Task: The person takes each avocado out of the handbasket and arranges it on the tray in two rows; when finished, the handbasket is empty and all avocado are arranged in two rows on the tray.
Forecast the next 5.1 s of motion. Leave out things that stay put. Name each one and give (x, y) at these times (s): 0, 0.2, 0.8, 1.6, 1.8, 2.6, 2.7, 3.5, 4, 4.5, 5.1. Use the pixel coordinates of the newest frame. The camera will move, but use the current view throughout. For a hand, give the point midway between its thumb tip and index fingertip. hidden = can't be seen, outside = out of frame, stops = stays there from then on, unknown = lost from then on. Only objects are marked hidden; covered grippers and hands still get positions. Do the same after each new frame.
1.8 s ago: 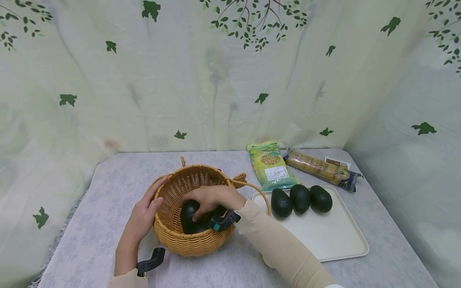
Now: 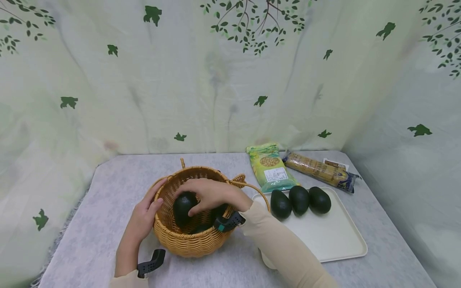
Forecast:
dark green avocado: (185, 208) (185, 207) (186, 205) (193, 199) (194, 198) (207, 193) (208, 193) (227, 199) (240, 203) (252, 208) (266, 218)
right hand: (175, 206) (175, 203) (176, 202) (183, 195) (185, 192) (199, 186) (201, 187) (222, 191) (234, 195) (247, 200) (261, 209)

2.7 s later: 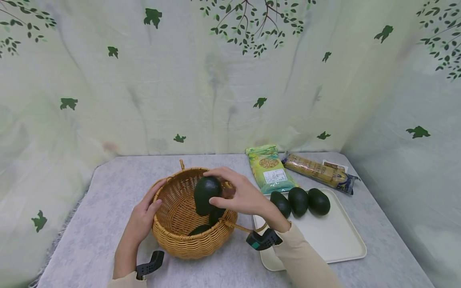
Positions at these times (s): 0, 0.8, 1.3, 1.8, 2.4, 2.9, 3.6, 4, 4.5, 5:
dark green avocado: (207, 194) (227, 200) (239, 204) (251, 210) (264, 219) (279, 227) (289, 237) stops
right hand: (200, 188) (221, 192) (234, 196) (246, 202) (261, 210) (273, 219) (282, 229) stops

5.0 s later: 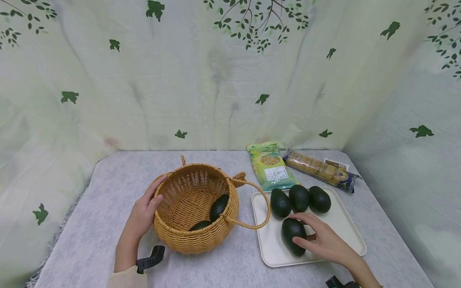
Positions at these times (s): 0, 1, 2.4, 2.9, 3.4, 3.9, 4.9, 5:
right hand: (283, 227) (272, 205) (206, 180) (185, 184) (179, 190) (180, 199) (172, 205) (172, 204)

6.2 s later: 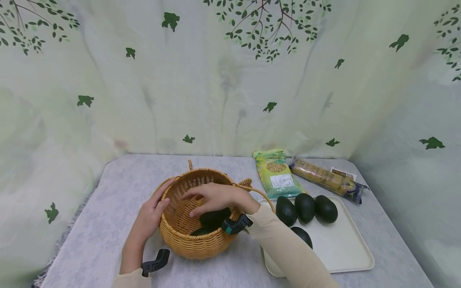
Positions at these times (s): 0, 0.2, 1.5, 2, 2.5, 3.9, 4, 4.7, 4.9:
dark green avocado: (215, 218) (215, 216) (206, 218) (203, 215) (199, 215) (196, 217) (195, 216) (193, 206) (193, 206)
right hand: (180, 206) (183, 205) (187, 208) (190, 206) (188, 208) (184, 214) (183, 212) (183, 203) (184, 202)

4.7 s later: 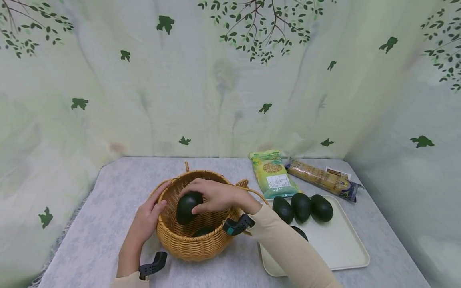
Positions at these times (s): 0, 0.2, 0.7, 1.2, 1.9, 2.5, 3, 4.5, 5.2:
dark green avocado: (189, 207) (190, 207) (193, 205) (204, 203) (233, 203) (257, 205) (277, 210) (319, 223) (320, 238)
right hand: (180, 205) (180, 203) (185, 198) (198, 197) (228, 199) (255, 199) (273, 203) (311, 215) (309, 228)

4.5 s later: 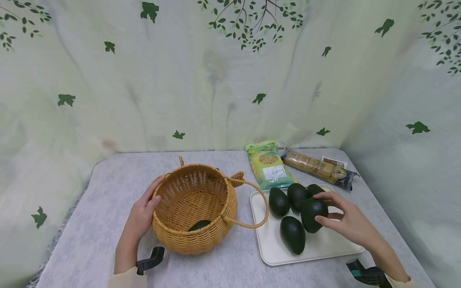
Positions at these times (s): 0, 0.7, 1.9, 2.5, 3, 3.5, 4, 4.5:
dark green avocado: (314, 214) (315, 229) (315, 229) (311, 230) (308, 231) (311, 231) (314, 230) (311, 230)
right hand: (307, 206) (305, 219) (304, 221) (300, 222) stops

